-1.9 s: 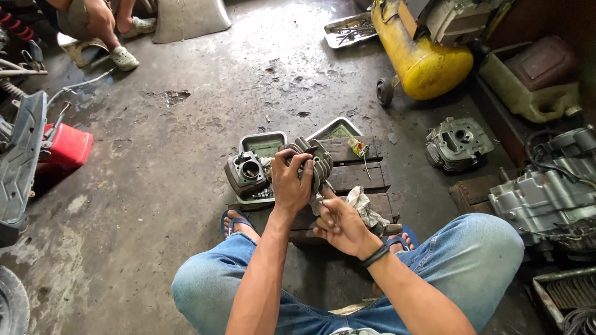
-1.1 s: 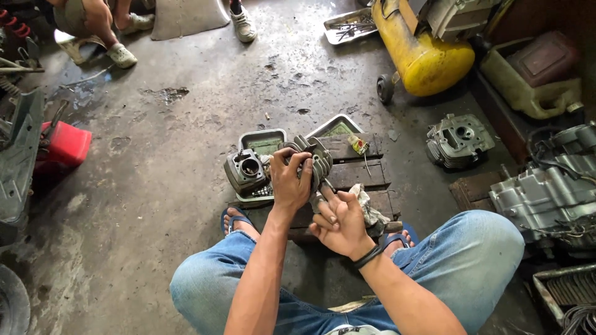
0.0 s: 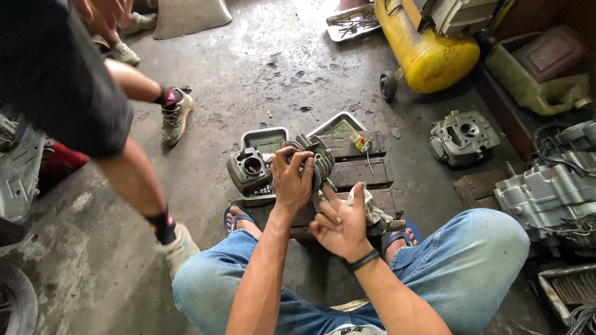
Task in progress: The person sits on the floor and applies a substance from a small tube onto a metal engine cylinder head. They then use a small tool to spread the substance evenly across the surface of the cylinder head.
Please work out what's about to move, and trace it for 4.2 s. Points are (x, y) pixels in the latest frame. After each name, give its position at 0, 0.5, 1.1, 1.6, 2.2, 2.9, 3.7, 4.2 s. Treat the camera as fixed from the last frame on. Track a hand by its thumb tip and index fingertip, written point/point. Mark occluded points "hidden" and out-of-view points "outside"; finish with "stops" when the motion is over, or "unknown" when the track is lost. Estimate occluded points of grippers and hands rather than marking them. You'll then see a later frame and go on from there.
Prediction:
right hand: (361, 186)/(326, 181) (365, 184)/(330, 185) (362, 184)/(334, 188) (363, 181)/(336, 192) (350, 182)/(331, 193) (322, 205)/(321, 186) (317, 205)/(314, 188) (316, 203)/(311, 190)

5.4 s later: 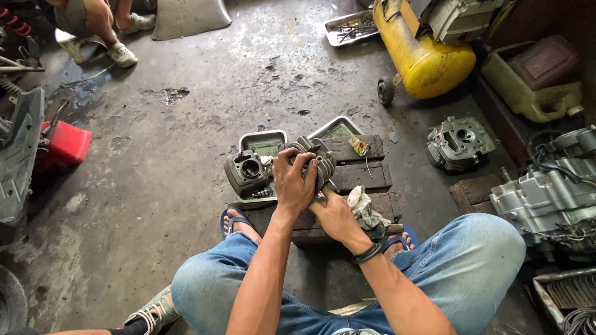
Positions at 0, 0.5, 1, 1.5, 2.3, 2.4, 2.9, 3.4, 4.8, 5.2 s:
right hand: (311, 210)/(314, 199) (314, 212)/(318, 192) (313, 211)/(319, 186) (315, 213)/(318, 189) (318, 208)/(314, 202) (318, 212)/(313, 192) (340, 207)/(330, 189) (341, 202)/(334, 190) (338, 206)/(338, 200) (338, 206)/(338, 201)

